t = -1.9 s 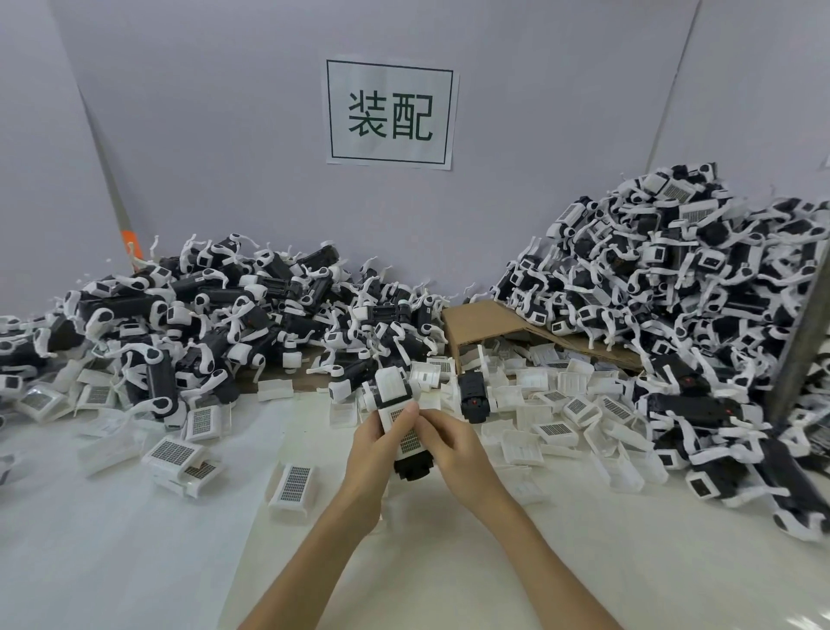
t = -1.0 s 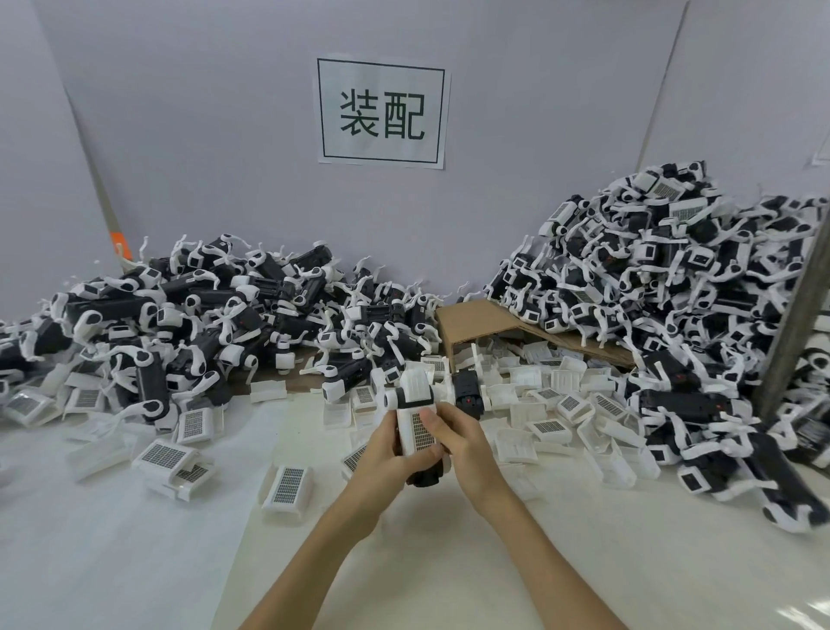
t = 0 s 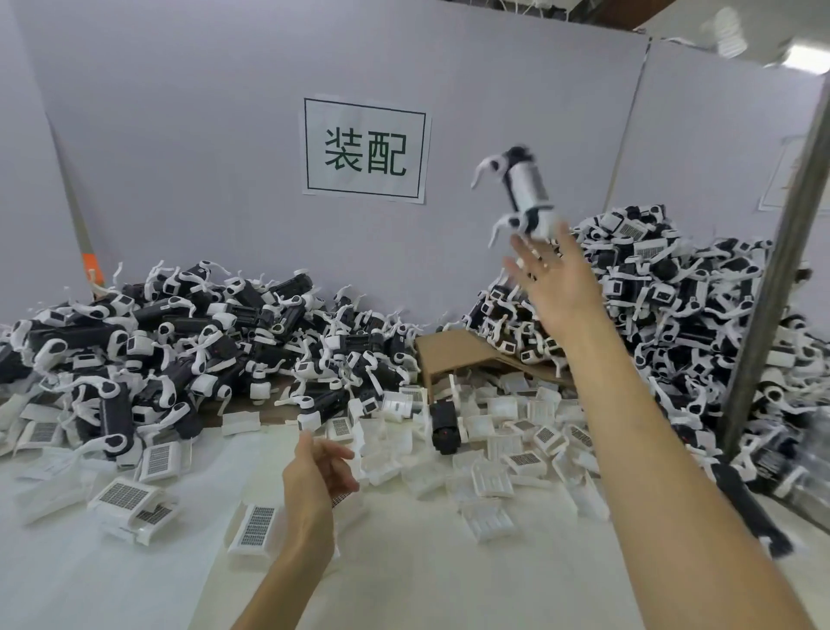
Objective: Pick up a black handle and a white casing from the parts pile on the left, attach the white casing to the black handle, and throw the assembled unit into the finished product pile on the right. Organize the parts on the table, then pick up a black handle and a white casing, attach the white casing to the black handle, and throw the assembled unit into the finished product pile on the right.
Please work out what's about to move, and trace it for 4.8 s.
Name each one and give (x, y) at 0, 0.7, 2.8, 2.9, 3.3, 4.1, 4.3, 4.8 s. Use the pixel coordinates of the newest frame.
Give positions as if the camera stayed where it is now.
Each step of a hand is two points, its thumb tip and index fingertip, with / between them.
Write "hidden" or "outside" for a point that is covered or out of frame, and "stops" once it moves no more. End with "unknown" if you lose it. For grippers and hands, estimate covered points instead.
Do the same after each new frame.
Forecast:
black handle with white arms: (117, 418) (117, 418) hidden (209, 456) (180, 505) (184, 512) stops
black handle with white arms: (445, 423) (445, 423) (445, 439) (451, 442) (467, 444) (513, 449) stops
white casing with grid label: (257, 530) (257, 530) (257, 530) (257, 530) (257, 530) (262, 539) (224, 543) (252, 534)
white casing with grid label: hidden hidden (337, 590) (337, 590) (337, 590) (338, 598) (352, 551) (409, 500)
white casing with grid label: hidden hidden hidden hidden hidden hidden (396, 518) (499, 402)
left hand: (309, 431)/(354, 458) (345, 432)/(381, 470) unknown
right hand: (536, 225)/(521, 232) (418, 380)/(433, 356) (347, 347)/(355, 336) (353, 351)/(359, 344) (374, 379)/(379, 383) outside/(345, 505) (386, 562)/(390, 472) (486, 429)/(514, 366)

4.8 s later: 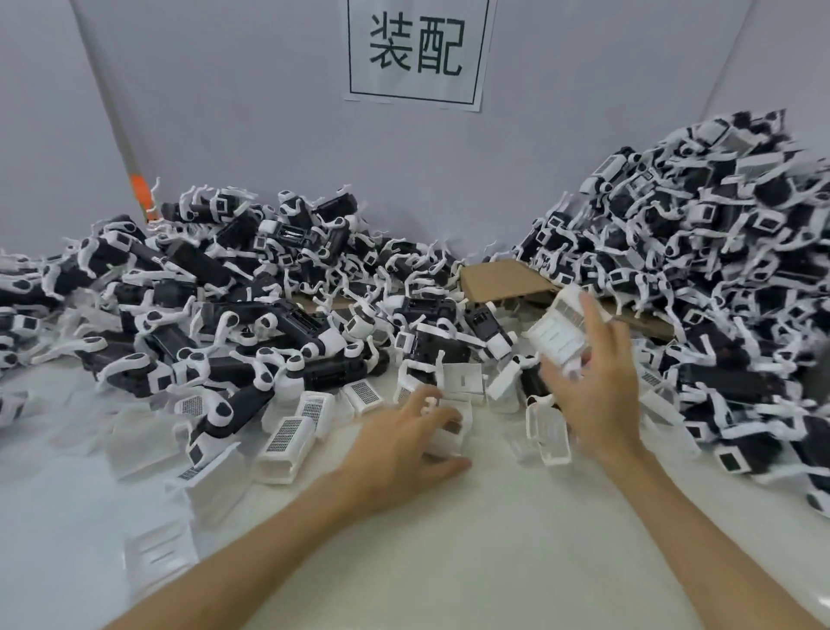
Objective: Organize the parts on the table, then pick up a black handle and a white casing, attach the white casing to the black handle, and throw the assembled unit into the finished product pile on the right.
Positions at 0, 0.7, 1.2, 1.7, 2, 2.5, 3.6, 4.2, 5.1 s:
black handle with white arms: (233, 414) (233, 414) (233, 414) (233, 414) (233, 414) (233, 414) (311, 463) (300, 456) (300, 456)
black handle with white arms: (436, 348) (436, 348) (436, 348) (436, 348) (437, 334) (413, 391) (484, 390) (504, 378) (473, 395)
left hand: (470, 458)/(458, 417) (366, 460)/(369, 435) (236, 429)/(252, 424) (333, 371)/(348, 354) (438, 398)/(422, 350) (296, 347)/(257, 318) (391, 392)/(390, 348) (462, 421)/(455, 414) (429, 351)/(431, 356)
right hand: (542, 361)/(582, 294) (511, 456)/(490, 421) (501, 421)/(492, 417) (575, 338)/(600, 304) (418, 344)/(440, 311) (416, 404)/(419, 361) (484, 393)/(499, 366) (516, 393)/(509, 370) (495, 378)/(494, 345)

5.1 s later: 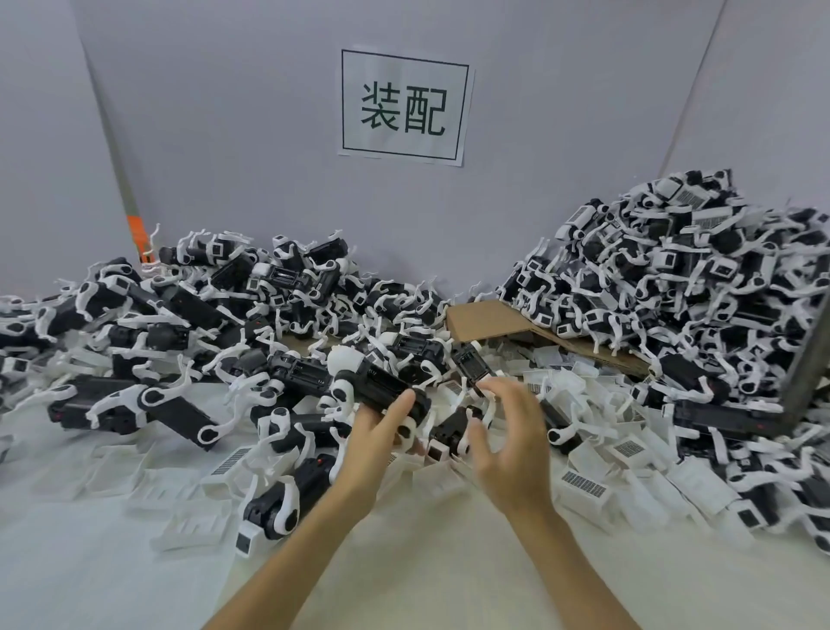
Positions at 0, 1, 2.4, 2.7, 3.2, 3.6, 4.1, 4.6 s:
black handle with white arms: (379, 387) (402, 407) (404, 419) (415, 416) (424, 424) (414, 417) (399, 407) (394, 403)
white casing with grid label: hidden (504, 429) (481, 431) (467, 417) (462, 431) (466, 430) (459, 424) (465, 418)
left hand: (413, 392)/(415, 396) (426, 410)/(427, 417) (398, 384)/(414, 400) (453, 426)/(433, 410) (459, 447)/(445, 423) (448, 433)/(435, 413) (431, 418)/(424, 406) (394, 383)/(421, 393)
right hand: (476, 418)/(475, 385) (491, 438)/(486, 409) (487, 414)/(497, 417) (478, 422)/(475, 391) (452, 443)/(446, 425) (451, 433)/(443, 410) (462, 424)/(464, 409) (480, 414)/(472, 401)

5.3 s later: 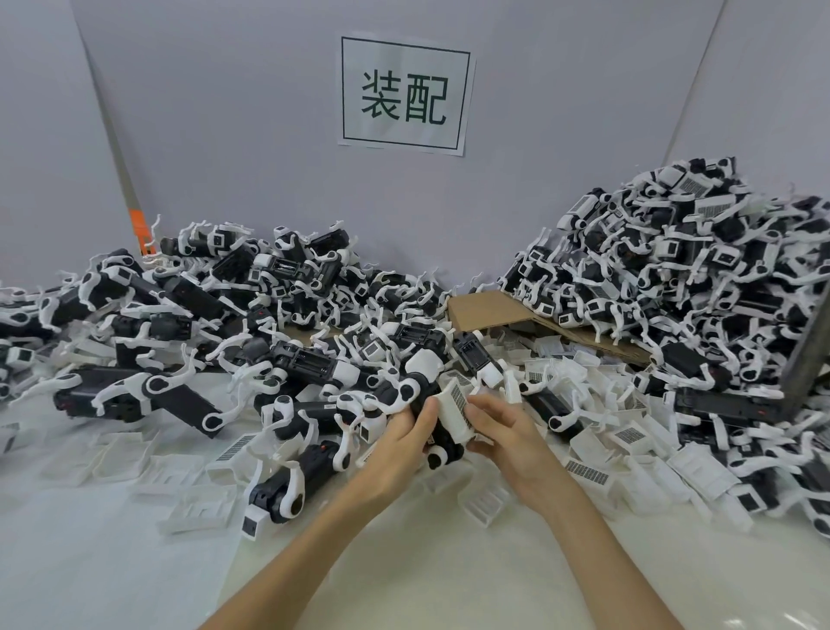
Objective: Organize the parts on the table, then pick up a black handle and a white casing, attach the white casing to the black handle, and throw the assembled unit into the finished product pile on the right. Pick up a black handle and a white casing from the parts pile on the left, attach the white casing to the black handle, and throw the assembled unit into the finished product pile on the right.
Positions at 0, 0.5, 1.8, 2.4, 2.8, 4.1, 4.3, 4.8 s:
black handle with white arms: (427, 405) (431, 411) (437, 408) (450, 408) (456, 414) (493, 370) (715, 75) hidden
white casing with grid label: (455, 412) (443, 412) (441, 417) (451, 415) (458, 423) (498, 362) (731, 70) hidden
left hand: (433, 399)/(447, 392) (455, 417)/(459, 405) (443, 397)/(445, 414) (447, 428)/(450, 398) (467, 444)/(463, 399) (381, 376)/(410, 392) (390, 379)/(420, 394) (360, 376)/(383, 385)
right hand: (463, 407)/(452, 399) (453, 415)/(445, 417) (442, 417)/(436, 406) (457, 399)/(445, 398) (467, 391)/(447, 393) (505, 349)/(491, 352) (673, 139)/(663, 158) (379, 382)/(380, 344)

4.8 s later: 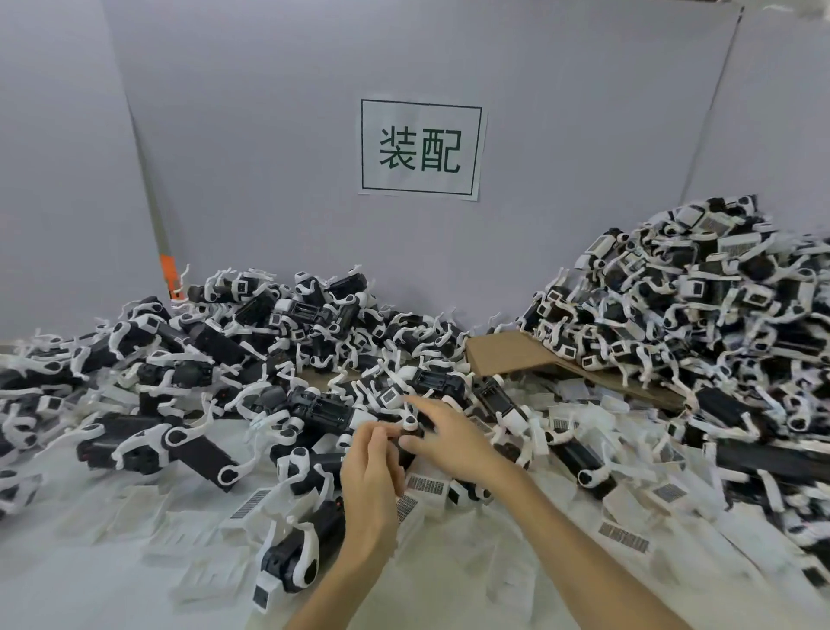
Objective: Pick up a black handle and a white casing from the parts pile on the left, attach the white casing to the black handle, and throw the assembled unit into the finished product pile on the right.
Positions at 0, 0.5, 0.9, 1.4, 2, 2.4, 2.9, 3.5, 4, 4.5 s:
black handle with white arms: (405, 435) (410, 457) (426, 399) (416, 441) (446, 454) (414, 436) (410, 436) (421, 458) (417, 449) (407, 435)
black handle with white arms: (482, 473) (482, 473) (482, 473) (482, 473) (501, 492) (491, 491) (529, 487) stops
left hand: (378, 429)/(401, 439) (364, 432)/(389, 447) (415, 426)/(400, 404) (423, 435)/(427, 436) (437, 442)/(466, 450) (445, 446)/(448, 440) (450, 455)/(447, 447) (443, 440)/(441, 464) (458, 472)/(458, 465) (448, 462)/(425, 440)
right hand: (397, 434)/(398, 392) (398, 472)/(407, 463) (439, 374)/(435, 387) (458, 462)/(455, 431) (483, 470)/(482, 478) (467, 510)/(480, 447) (456, 537)/(462, 528) (464, 521)/(468, 513) (471, 492)/(477, 484) (491, 458)/(485, 437)

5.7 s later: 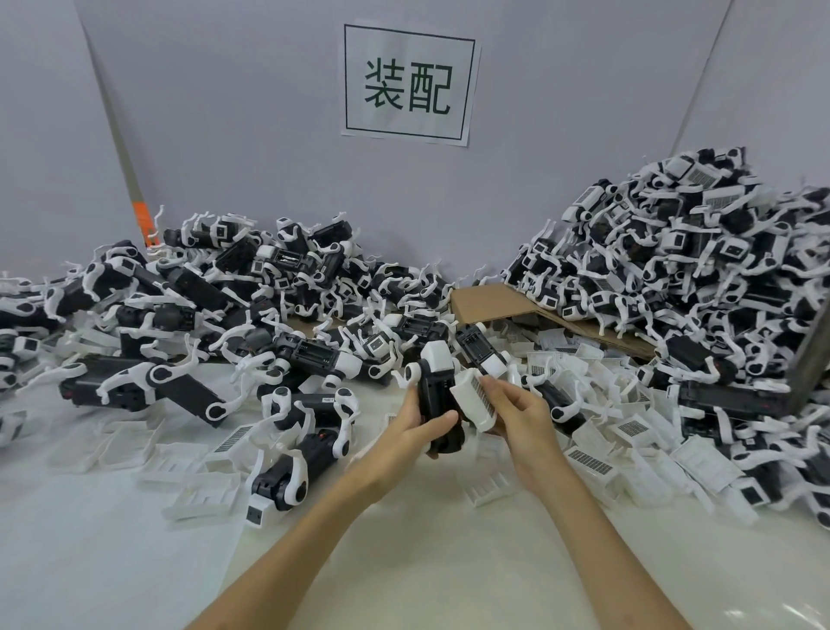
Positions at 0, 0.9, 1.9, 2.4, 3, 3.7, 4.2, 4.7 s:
black handle with white arms: (440, 396) (440, 402) (449, 411) (452, 414) (428, 400) (447, 417) (488, 418) (735, 134)
white casing with grid label: (473, 400) (440, 409) (450, 418) (453, 422) (428, 409) (446, 417) (498, 404) (751, 134)
left hand: (457, 412)/(449, 382) (442, 399)/(449, 382) (456, 442)/(455, 409) (463, 447)/(461, 412) (426, 380)/(442, 389) (468, 420)/(460, 419) (383, 363)/(410, 398) (381, 367)/(410, 401)
right hand: (481, 378)/(464, 381) (448, 404)/(449, 389) (438, 409)/(433, 401) (440, 410)/(435, 408) (424, 428)/(422, 391) (459, 372)/(446, 353) (496, 362)/(485, 377) (492, 200)/(501, 178)

